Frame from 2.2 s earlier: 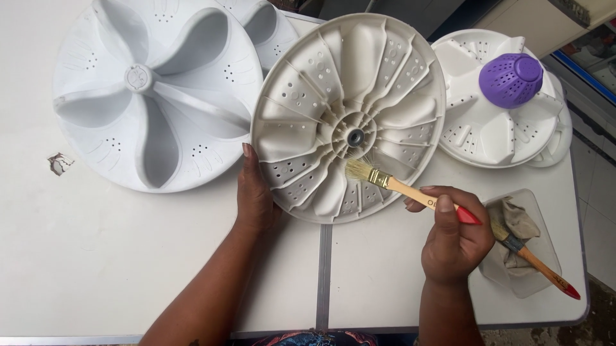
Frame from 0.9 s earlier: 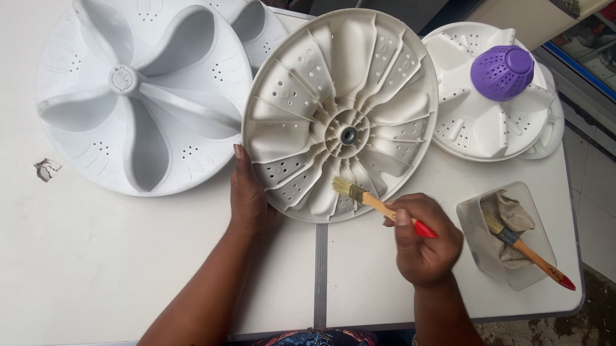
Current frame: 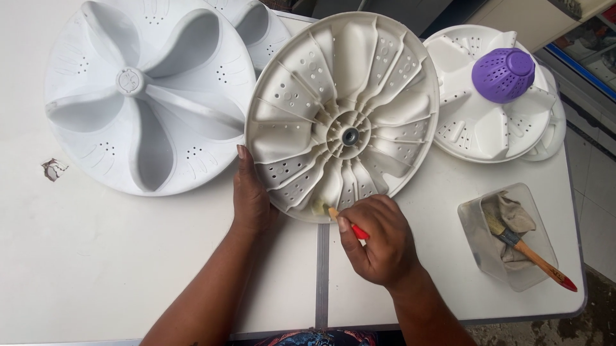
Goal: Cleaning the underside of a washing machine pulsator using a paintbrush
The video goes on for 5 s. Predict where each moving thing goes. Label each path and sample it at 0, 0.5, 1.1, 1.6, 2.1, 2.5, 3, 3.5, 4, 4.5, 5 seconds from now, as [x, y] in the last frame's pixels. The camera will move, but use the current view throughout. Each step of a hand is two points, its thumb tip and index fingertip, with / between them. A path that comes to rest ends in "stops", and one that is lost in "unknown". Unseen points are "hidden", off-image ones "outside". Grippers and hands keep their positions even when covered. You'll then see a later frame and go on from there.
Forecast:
light wooden paintbrush with red tip: [341, 219] [345, 202] [340, 217] [354, 201] [341, 207] [325, 225] [339, 210] [339, 226] [348, 214] [350, 222] [348, 225]
left hand: [240, 147]/[274, 132] [240, 141]/[279, 133] [242, 142]/[277, 134] [233, 138]/[270, 128] [247, 149]/[280, 136] [246, 148]/[284, 150] [246, 147]/[284, 143] [245, 148]/[281, 142] [243, 146]/[281, 143] [245, 148]/[283, 143] [244, 148]/[279, 139]
right hand: [344, 222]/[344, 226] [340, 215]/[340, 204] [345, 221]/[335, 214] [355, 216]/[352, 204] [332, 214]/[339, 209] [323, 230]/[323, 227] [332, 222]/[335, 214] [341, 237]/[334, 228] [356, 215]/[346, 214] [360, 223]/[352, 224] [358, 225]/[349, 226]

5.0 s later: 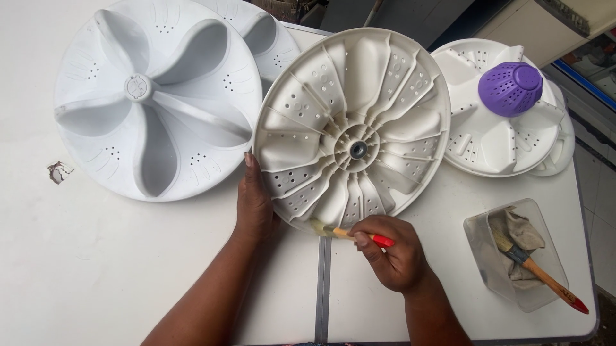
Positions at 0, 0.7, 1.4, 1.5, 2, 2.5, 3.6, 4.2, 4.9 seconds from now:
cream ribbed pulsator disc: [357, 145] [360, 147] [368, 149] [370, 150] [401, 173] [391, 176] [380, 162] [398, 182] [393, 178]
light wooden paintbrush with red tip: [351, 235] [345, 244] [374, 228] [396, 218] [435, 239] [426, 235] [463, 236] [519, 263] [506, 250]
left hand: [248, 154]/[283, 146] [258, 177]/[289, 160] [253, 175]/[305, 151] [257, 176]/[304, 152] [271, 228]/[299, 200] [268, 244]/[285, 216] [291, 211]/[290, 211] [316, 232]/[294, 233] [311, 223]/[293, 230]
right hand: [361, 236]/[352, 236] [351, 248]/[345, 247] [382, 238]/[373, 225] [413, 235]/[401, 220] [434, 256]/[433, 238] [435, 262]/[424, 238] [472, 277]/[475, 248] [575, 294]/[545, 272] [525, 301]/[524, 269]

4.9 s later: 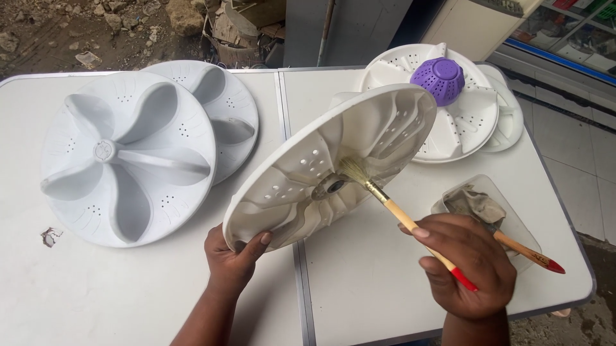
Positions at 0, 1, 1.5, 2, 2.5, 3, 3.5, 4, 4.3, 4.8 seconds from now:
cream ribbed pulsator disc: [333, 181] [338, 184] [334, 180] [339, 182] [338, 183] [328, 175] [333, 177] [304, 172] [298, 172] [307, 180]
light wooden paintbrush with red tip: [404, 219] [385, 235] [357, 230] [364, 226] [367, 255] [347, 263] [330, 239] [417, 210] [396, 180] [369, 185]
left hand: [265, 235]/[253, 246] [269, 237]/[250, 252] [271, 237]/[259, 245] [273, 241]/[256, 256] [275, 242]/[258, 255] [266, 234]/[254, 248] [274, 241]/[261, 253] [234, 209]/[235, 194] [225, 203]/[225, 187] [232, 204]/[234, 187]
right hand: [424, 259]/[422, 232] [403, 266]/[406, 249] [354, 262]/[367, 250] [362, 240]/[377, 243] [387, 276]/[390, 281] [359, 274]/[370, 296] [317, 245]/[331, 247] [426, 231]/[436, 222] [395, 191]/[408, 185] [358, 179]/[370, 188]

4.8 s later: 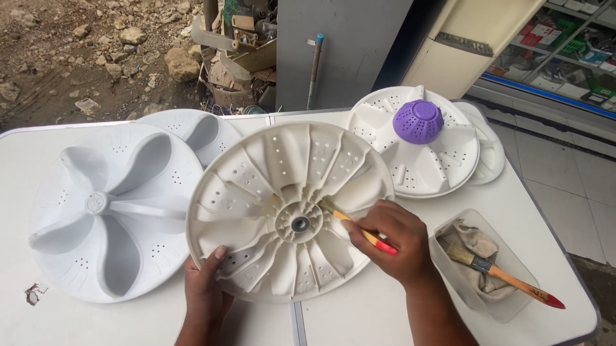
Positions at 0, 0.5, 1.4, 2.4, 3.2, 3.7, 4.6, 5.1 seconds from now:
cream ribbed pulsator disc: [298, 221] [314, 231] [310, 228] [313, 233] [316, 234] [324, 240] [312, 231] [306, 223]
light wooden paintbrush with red tip: [357, 228] [380, 251] [404, 239] [337, 221] [345, 223] [387, 225] [389, 242] [346, 321]
left hand: [224, 250]/[225, 232] [239, 257]/[241, 263] [233, 260]/[234, 258] [246, 264]/[242, 283] [250, 268]/[239, 290] [254, 275]/[237, 294] [245, 266]/[241, 286] [238, 260]/[238, 273]
right hand: [347, 222]/[359, 231] [398, 252]/[390, 252] [458, 229]/[416, 242] [327, 231]/[326, 221] [328, 210]/[338, 231] [405, 217]/[392, 229] [414, 222]/[395, 239] outside/[350, 324]

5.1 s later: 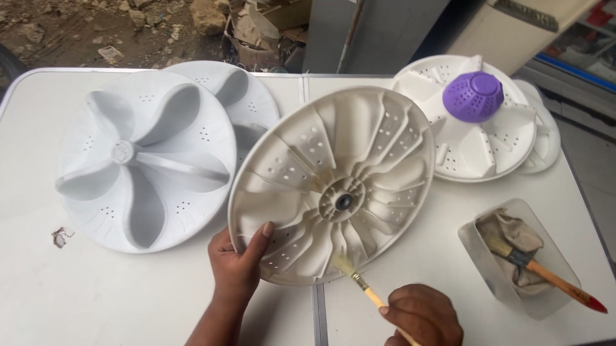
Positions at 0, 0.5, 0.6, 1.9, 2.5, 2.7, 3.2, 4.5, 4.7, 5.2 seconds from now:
cream ribbed pulsator disc: [341, 198] [339, 199] [340, 200] [353, 208] [325, 187] [323, 185] [324, 189] [317, 184] [320, 186] [330, 192]
light wooden paintbrush with red tip: [381, 306] [412, 280] [410, 275] [369, 266] [451, 271] [453, 239] [412, 176] [429, 204] [410, 202] [422, 185]
left hand: [268, 228]/[266, 241] [263, 228]/[258, 244] [264, 227]/[258, 246] [278, 243]/[260, 266] [257, 225]/[257, 238] [254, 222]/[257, 225] [254, 224]/[254, 233] [255, 220]/[257, 225] [256, 224]/[257, 233] [258, 232]/[250, 251]
right hand: [387, 343]/[384, 308] [417, 296]/[415, 281] [415, 283]/[412, 274] [358, 260]/[365, 265] [450, 272]/[468, 270] [458, 247]/[472, 237] [437, 164]/[431, 168] [428, 205]/[435, 212] [414, 201]/[418, 201] [440, 177]/[432, 178]

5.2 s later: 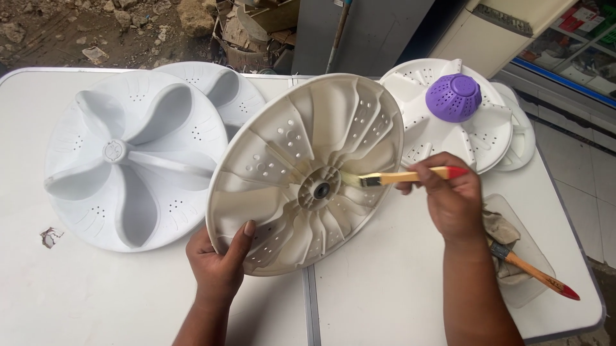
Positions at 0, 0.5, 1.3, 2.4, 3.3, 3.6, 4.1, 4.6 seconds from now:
cream ribbed pulsator disc: [318, 186] [317, 186] [319, 187] [329, 197] [327, 195] [330, 197] [326, 194] [333, 198]
light wooden paintbrush with red tip: [404, 177] [389, 223] [383, 216] [404, 186] [445, 229] [406, 192] [440, 209] [380, 190]
left hand: [248, 226]/[241, 245] [247, 228]/[237, 252] [250, 230]/[238, 254] [258, 241]/[251, 249] [256, 238]/[250, 244] [261, 241]/[249, 256] [254, 233]/[241, 255] [263, 241]/[252, 253]
right hand: [421, 169]/[413, 170] [390, 235]/[398, 226] [378, 224]/[381, 216] [419, 181]/[406, 180] [463, 233]/[461, 230] [417, 191]/[411, 187] [462, 226]/[460, 212] [369, 187]/[370, 183]

